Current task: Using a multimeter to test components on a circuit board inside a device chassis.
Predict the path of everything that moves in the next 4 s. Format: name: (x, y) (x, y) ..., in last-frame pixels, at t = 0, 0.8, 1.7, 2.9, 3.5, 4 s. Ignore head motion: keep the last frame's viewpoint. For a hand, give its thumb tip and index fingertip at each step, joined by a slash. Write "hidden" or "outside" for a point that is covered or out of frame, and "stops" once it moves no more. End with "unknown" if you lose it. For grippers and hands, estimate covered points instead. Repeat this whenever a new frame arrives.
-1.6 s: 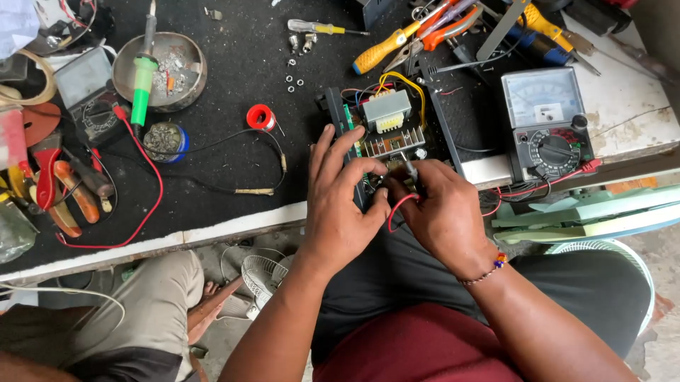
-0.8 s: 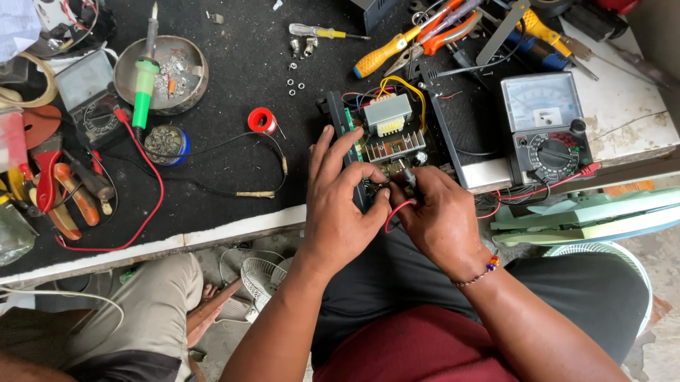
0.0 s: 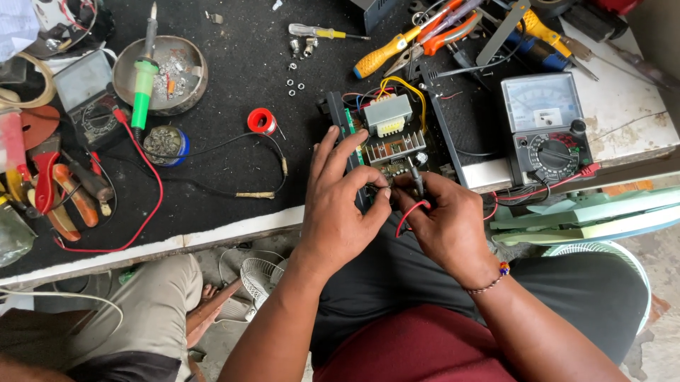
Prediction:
red multimeter probe: (427, 204) (430, 204) (426, 210) (430, 208) (560, 184) hidden
black multimeter probe: (418, 179) (419, 182) (416, 189) (422, 183) (531, 161) outside
left hand: (385, 191)/(382, 185) (388, 191)/(386, 184) (388, 187)/(390, 182) (383, 191)/(381, 173) (372, 202)/(383, 191) (389, 199)/(381, 198)
right hand: (398, 193)/(401, 180) (395, 190)/(394, 178) (394, 196)/(399, 187) (399, 189)/(401, 173) (510, 171)/(485, 149) (538, 12)/(558, 28)

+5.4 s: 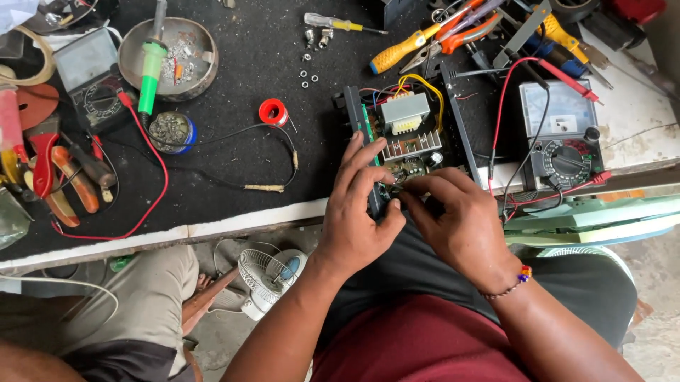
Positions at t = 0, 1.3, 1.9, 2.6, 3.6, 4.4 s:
left hand: (395, 201)/(392, 183) (394, 186)/(394, 168) (393, 187)/(391, 180) (393, 186)/(395, 183) (395, 185)/(392, 182) (392, 197)/(391, 169)
right hand: (405, 193)/(405, 183) (420, 177)/(411, 168) (409, 186)/(412, 173) (408, 188)/(415, 179) (410, 185)/(405, 176) (414, 183)/(418, 156)

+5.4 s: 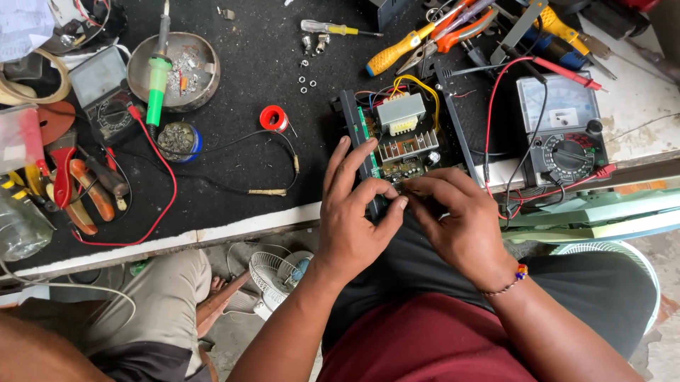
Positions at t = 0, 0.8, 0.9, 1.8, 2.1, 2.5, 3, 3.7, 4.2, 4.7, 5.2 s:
left hand: (402, 197)/(392, 194) (390, 189)/(391, 181) stops

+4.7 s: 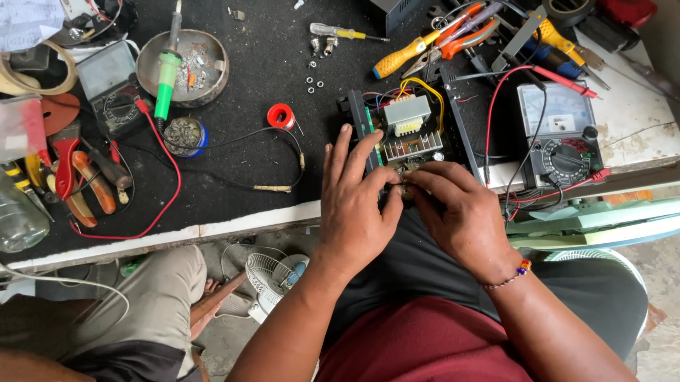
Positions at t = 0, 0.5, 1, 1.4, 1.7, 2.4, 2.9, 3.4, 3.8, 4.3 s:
red multimeter probe: (564, 82) (564, 82) (564, 82) (564, 82) (565, 81) (555, 98) (556, 287) (500, 225) (466, 187) (474, 180)
black multimeter probe: (530, 75) (530, 75) (530, 75) (530, 75) (530, 75) (514, 70) (469, 88) (413, 111) (358, 133) (358, 122)
left hand: (397, 187)/(396, 182) (396, 185)/(395, 182) (398, 184)/(396, 181) (399, 190)/(396, 166) (411, 198)/(379, 148) (405, 204)/(375, 150) (429, 237)/(441, 218) (373, 182)/(380, 172) (370, 141)/(378, 128) (362, 138)/(364, 109)
right hand: (412, 186)/(406, 173) (409, 187)/(405, 171) (408, 183)/(407, 174) (576, 124)/(580, 113) (577, 90)/(569, 72) (541, 96)/(550, 79) (506, 272)/(512, 255) (640, 270)/(620, 209) (451, 191)/(477, 151) (453, 175)/(480, 154)

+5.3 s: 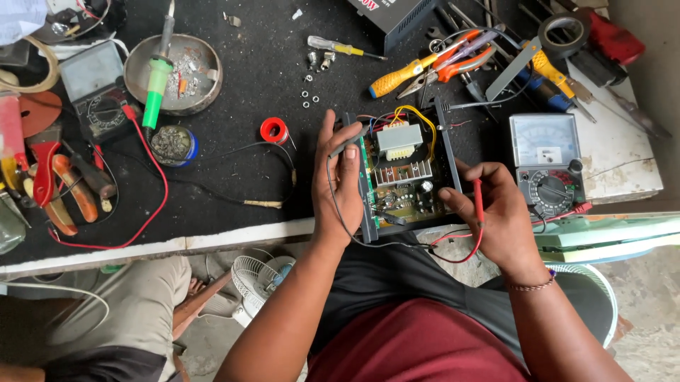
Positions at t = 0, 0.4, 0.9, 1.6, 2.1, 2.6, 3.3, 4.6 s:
red multimeter probe: (479, 202) (482, 210) (483, 211) (492, 215) (479, 210) (506, 217) (435, 198) (477, 207)
black multimeter probe: (346, 144) (341, 159) (344, 169) (341, 164) (346, 145) (344, 157) (349, 118) (319, 86)
open black device chassis with circuit board: (404, 168) (407, 165) (408, 166) (405, 165) (397, 168) (400, 165) (391, 165) (391, 161)
left hand: (351, 149)/(358, 126) (352, 162)/(361, 135) (357, 168)/(364, 140) (351, 163)/(358, 137) (356, 146)/(361, 123) (358, 160)/(357, 136) (361, 127)/(363, 96) (321, 108)/(328, 80)
right hand: (446, 193)/(468, 179) (454, 204)/(480, 188) (450, 204)/(482, 186) (455, 205)/(487, 187) (448, 201)/(470, 186) (475, 189)/(477, 188) (413, 164)/(406, 157) (446, 199)/(461, 164)

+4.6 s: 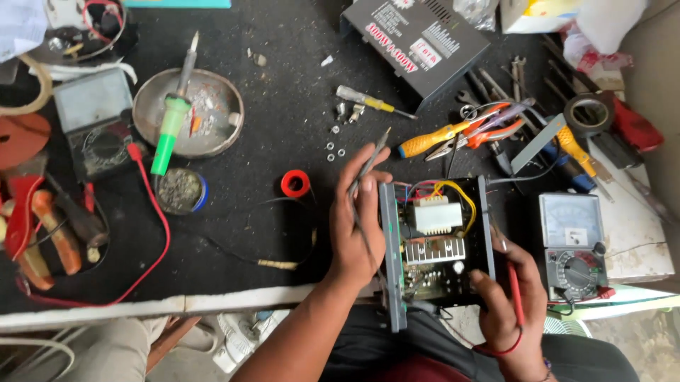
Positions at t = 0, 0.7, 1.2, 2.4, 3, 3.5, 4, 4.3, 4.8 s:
red multimeter probe: (516, 295) (514, 310) (504, 289) (502, 287) (507, 285) (506, 281) (506, 284) stops
black multimeter probe: (369, 163) (383, 167) (388, 165) (426, 168) (428, 169) (430, 176) (438, 162) (450, 167) (445, 164)
left hand: (366, 184)/(371, 150) (369, 202)/(379, 163) (387, 181)/(396, 153) (413, 172)/(439, 154) (415, 177)/(440, 167) (417, 178)/(440, 173) (430, 169)/(451, 154) (468, 175)/(479, 160) (459, 181)/(466, 183)
right hand: (478, 277)/(494, 240) (481, 287)/(509, 258) (477, 275)/(488, 241) (476, 272)/(486, 238) stops

